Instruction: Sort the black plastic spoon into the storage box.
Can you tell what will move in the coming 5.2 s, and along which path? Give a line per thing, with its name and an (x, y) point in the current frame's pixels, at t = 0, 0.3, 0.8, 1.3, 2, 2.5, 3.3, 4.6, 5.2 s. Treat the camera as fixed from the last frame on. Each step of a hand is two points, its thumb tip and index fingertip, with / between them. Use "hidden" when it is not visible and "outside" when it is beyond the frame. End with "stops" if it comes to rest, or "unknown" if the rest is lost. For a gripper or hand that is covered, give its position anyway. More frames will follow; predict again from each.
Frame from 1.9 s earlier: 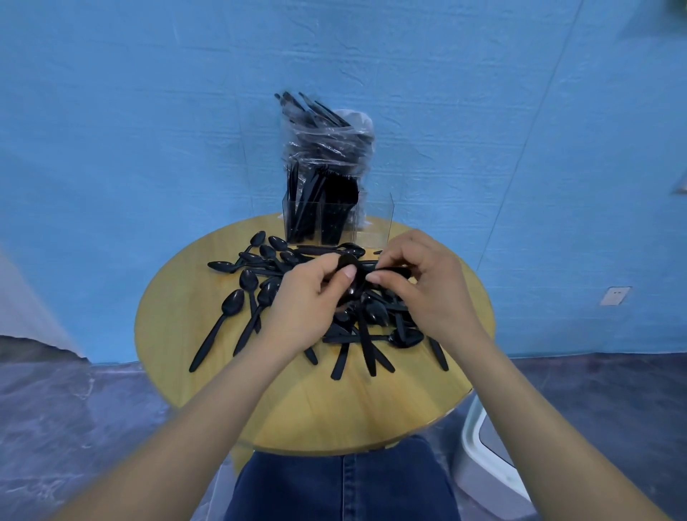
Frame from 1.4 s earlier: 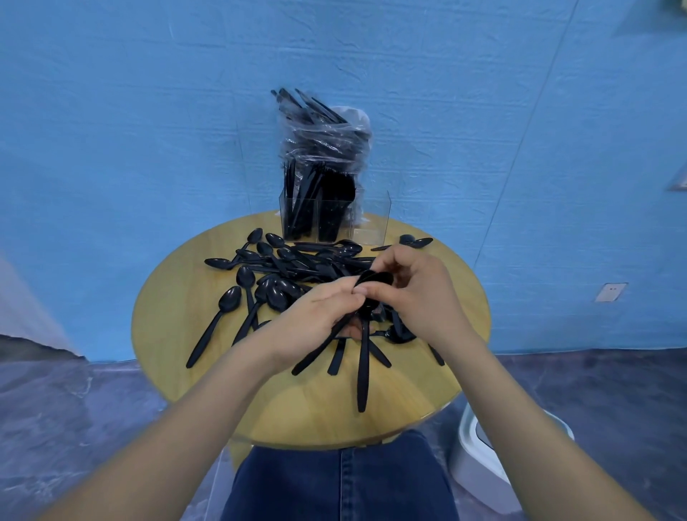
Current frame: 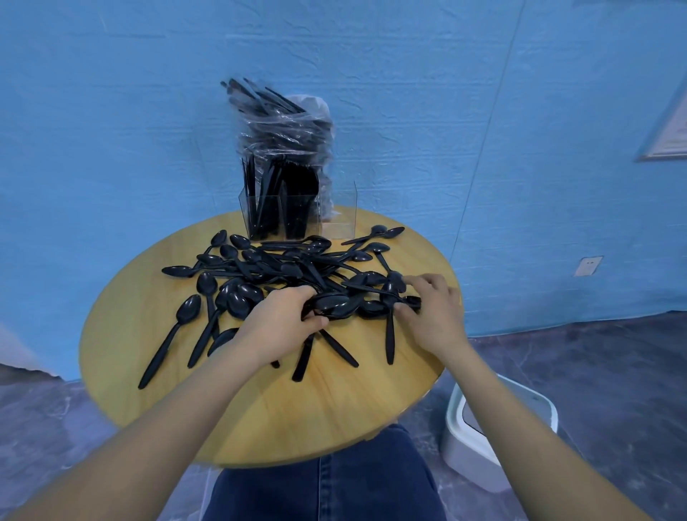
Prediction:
stack of black plastic spoons: (322, 307) (311, 306) (293, 295) (299, 292) (307, 289) (316, 310) (299, 303) (312, 294) (304, 289)
black plastic spoon: (390, 328) (390, 328) (390, 329) (408, 324) (313, 304) (298, 305) hidden hidden hidden
left hand: (328, 315)/(317, 316) (317, 313)/(312, 312) (299, 304)/(295, 304) (307, 301)/(303, 301) (334, 292)/(330, 291) (318, 262)/(341, 290) (303, 278)/(309, 296) (312, 276)/(318, 296) (302, 277)/(310, 296)
right hand: (398, 299)/(403, 277) (385, 289)/(390, 275) (379, 288)/(387, 285) (390, 282)/(395, 294) (340, 263)/(344, 266) (333, 261)/(333, 256) (343, 262)/(341, 261) (351, 255)/(347, 237) (372, 263)/(388, 270)

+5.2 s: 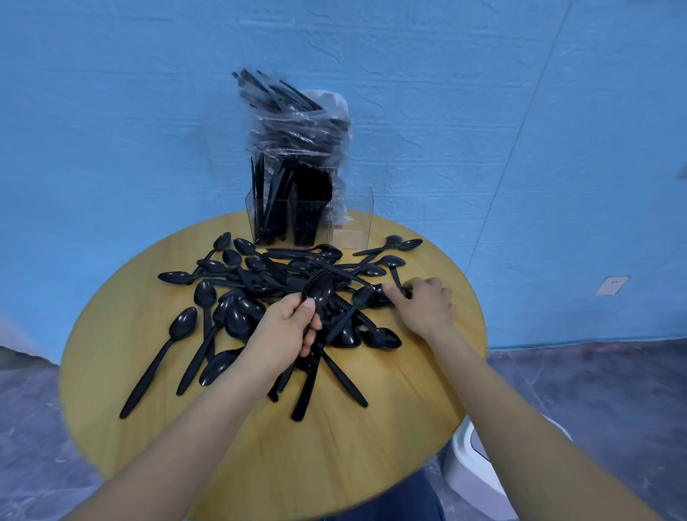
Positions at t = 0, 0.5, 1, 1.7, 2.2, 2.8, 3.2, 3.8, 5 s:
stack of black plastic spoons: (310, 312) (313, 304) (306, 286) (287, 237) (304, 271) (297, 322) (292, 288) (287, 273) (358, 196)
black plastic spoon: (397, 279) (382, 288) (419, 263) (349, 246) (335, 247) (326, 236) (347, 232) (317, 268) hidden
left hand: (309, 297)/(317, 320) (311, 296)/(318, 317) (303, 277)/(312, 302) (290, 234)/(294, 255) (317, 270)/(325, 276) (318, 276)/(331, 295) (305, 282)/(304, 305) (297, 270)/(306, 276) (353, 196)/(363, 204)
right hand: (386, 282)/(403, 288) (395, 295)/(395, 286) (427, 275)/(426, 263) (359, 259)/(356, 244) (331, 260)/(333, 245) (328, 251)/(337, 233) (364, 233)/(358, 223) (320, 266)/(320, 259) (376, 162)/(386, 180)

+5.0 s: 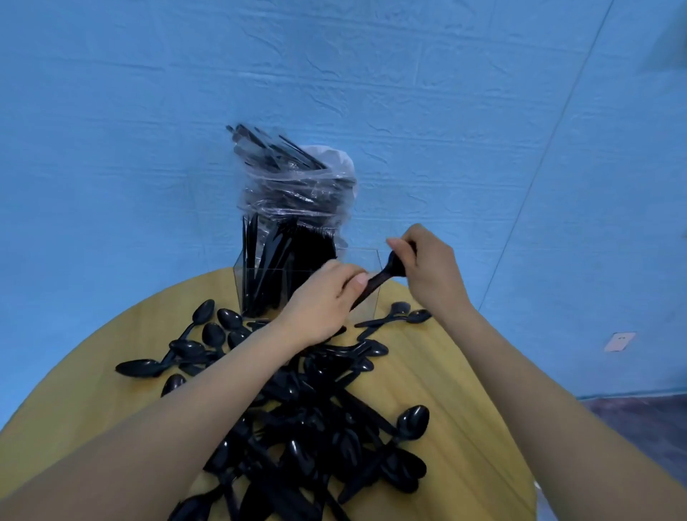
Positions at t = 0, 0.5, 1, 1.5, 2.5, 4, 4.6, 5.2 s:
stack of black plastic spoons: (374, 284) (358, 264) (358, 271) stops
stack of black plastic spoons: hidden hidden hidden hidden (355, 305) (283, 348) (317, 374) (333, 384)
black plastic spoon: (384, 320) (384, 320) (384, 320) (393, 349) (457, 329) (387, 331) (399, 327) (410, 313)
black plastic spoon: (399, 319) (399, 319) (399, 319) (391, 338) (425, 370) (353, 365) (351, 352) (372, 361)
left hand: (365, 275)/(374, 283) (333, 321)/(342, 280) (339, 316)/(348, 289) (358, 374)/(352, 338) (356, 313)/(357, 301) (275, 315)/(256, 319) (313, 354)/(304, 378) (315, 372)/(336, 384)
right hand: (391, 235)/(401, 254) (374, 222)/(383, 234) (414, 283)/(408, 276) (400, 340)/(396, 322) (453, 353)/(452, 359) (369, 350)/(358, 359) (383, 348)/(372, 352) (389, 342)/(396, 338)

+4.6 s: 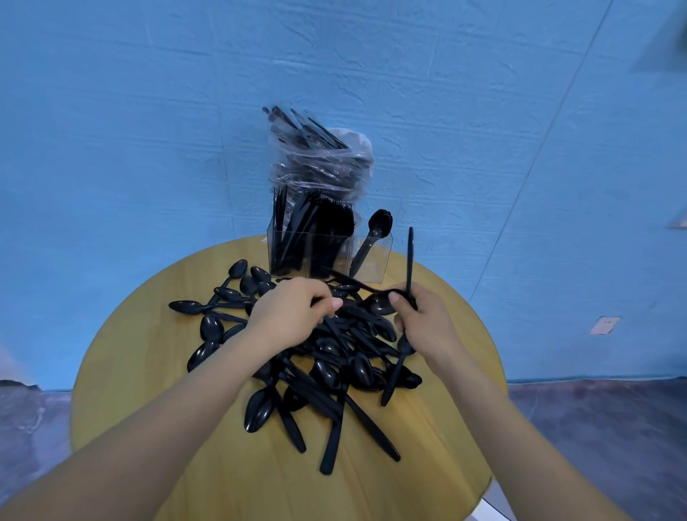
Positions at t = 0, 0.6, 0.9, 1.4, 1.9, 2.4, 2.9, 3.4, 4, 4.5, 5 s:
stack of black plastic spoons: (341, 308) (355, 315) (362, 330) (313, 282) (352, 341) (337, 340) (315, 348) (316, 346) (316, 347) (318, 349) (305, 287)
black plastic spoon: (409, 269) (419, 257) (431, 267) (376, 313) (387, 324) hidden hidden hidden hidden hidden hidden
black plastic spoon: (370, 288) (387, 294) (391, 311) hidden hidden hidden hidden hidden hidden hidden hidden
black plastic spoon: (398, 365) (398, 365) (398, 365) (398, 365) (398, 365) (398, 365) (400, 359) (429, 402) (416, 403) (435, 351) (441, 329)
left hand: (339, 293)/(331, 312) (341, 304)/(357, 315) (355, 320)/(375, 332) (301, 292)/(318, 294) (342, 335)/(367, 327) (329, 347)/(340, 374) (309, 360)/(323, 370) (309, 359)/(316, 349) (308, 358)/(317, 347) (306, 358)/(317, 374) (296, 300)/(310, 309)
right hand: (394, 292)/(385, 295) (399, 287)/(405, 284) (397, 296)/(400, 295) (379, 326)/(396, 333) (376, 316)/(386, 312) (401, 314)/(397, 296) (393, 341)/(411, 317) (422, 353)/(415, 350) (407, 368)/(408, 364) (434, 346)/(428, 334) (411, 304)/(394, 296)

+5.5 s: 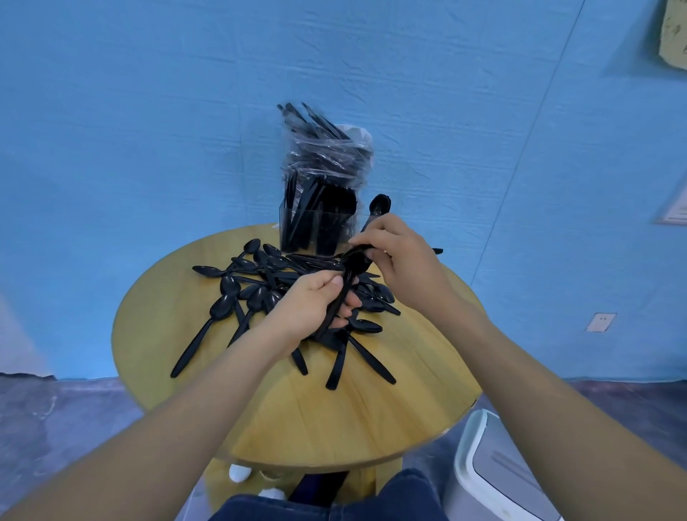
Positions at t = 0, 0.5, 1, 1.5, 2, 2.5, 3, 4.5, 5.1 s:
stack of black plastic spoons: (339, 292) (329, 274) (338, 302) (330, 291) (302, 297) (305, 301) (304, 301) (317, 300) (303, 299)
black plastic spoon: (392, 252) (365, 288) (344, 294) hidden hidden hidden hidden hidden hidden
black plastic spoon: (368, 358) (368, 358) (368, 358) (368, 358) (363, 331) (374, 329) (366, 300) (333, 305) (309, 304)
left hand: (340, 274)/(360, 282) (329, 282)/(344, 275) (342, 291)/(359, 299) (324, 291)/(330, 320) (297, 301)/(305, 327) (300, 304)/(308, 331) (298, 304)/(305, 329) (331, 280)/(343, 298) (309, 283)/(323, 286)
right hand: (370, 248)/(351, 238) (362, 239)/(362, 253) (351, 259)/(340, 235) (349, 260)/(336, 251) (346, 332)/(351, 308) (361, 323)/(363, 317) (361, 301)/(361, 305) (323, 291)/(323, 312) (369, 275)/(356, 321)

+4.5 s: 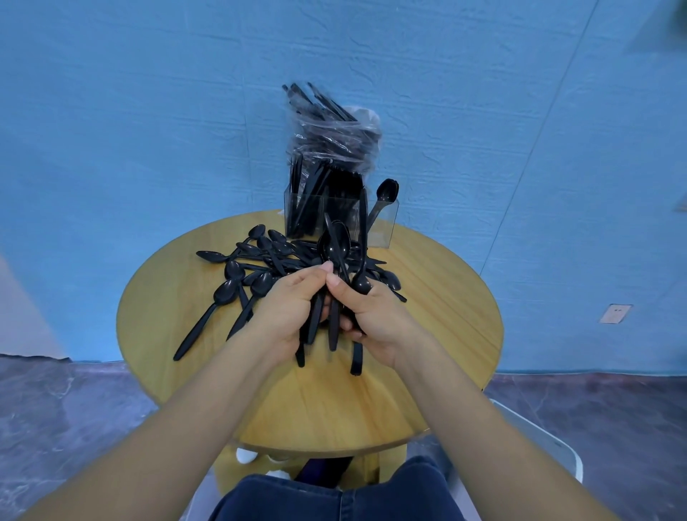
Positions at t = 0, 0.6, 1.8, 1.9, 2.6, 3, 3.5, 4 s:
stack of black plastic spoons: (320, 285) (306, 284) (352, 252) (357, 250) (386, 192) (401, 177) (374, 203) (380, 201)
black plastic spoon: (336, 290) (312, 289) hidden hidden hidden hidden hidden hidden
left hand: (334, 265)/(347, 284) (312, 268)/(327, 271) (356, 231)/(372, 241) (359, 229)/(377, 240) (389, 198)/(388, 217) (369, 212)/(371, 195) (360, 223)/(369, 201) (359, 242)/(365, 229)
right hand: (326, 276)/(326, 297) (374, 259)/(360, 307) (370, 218)/(382, 197) (372, 212)/(384, 190) (391, 176)/(394, 182) (419, 146)/(421, 152) (380, 169)/(380, 183) (398, 232)/(394, 230)

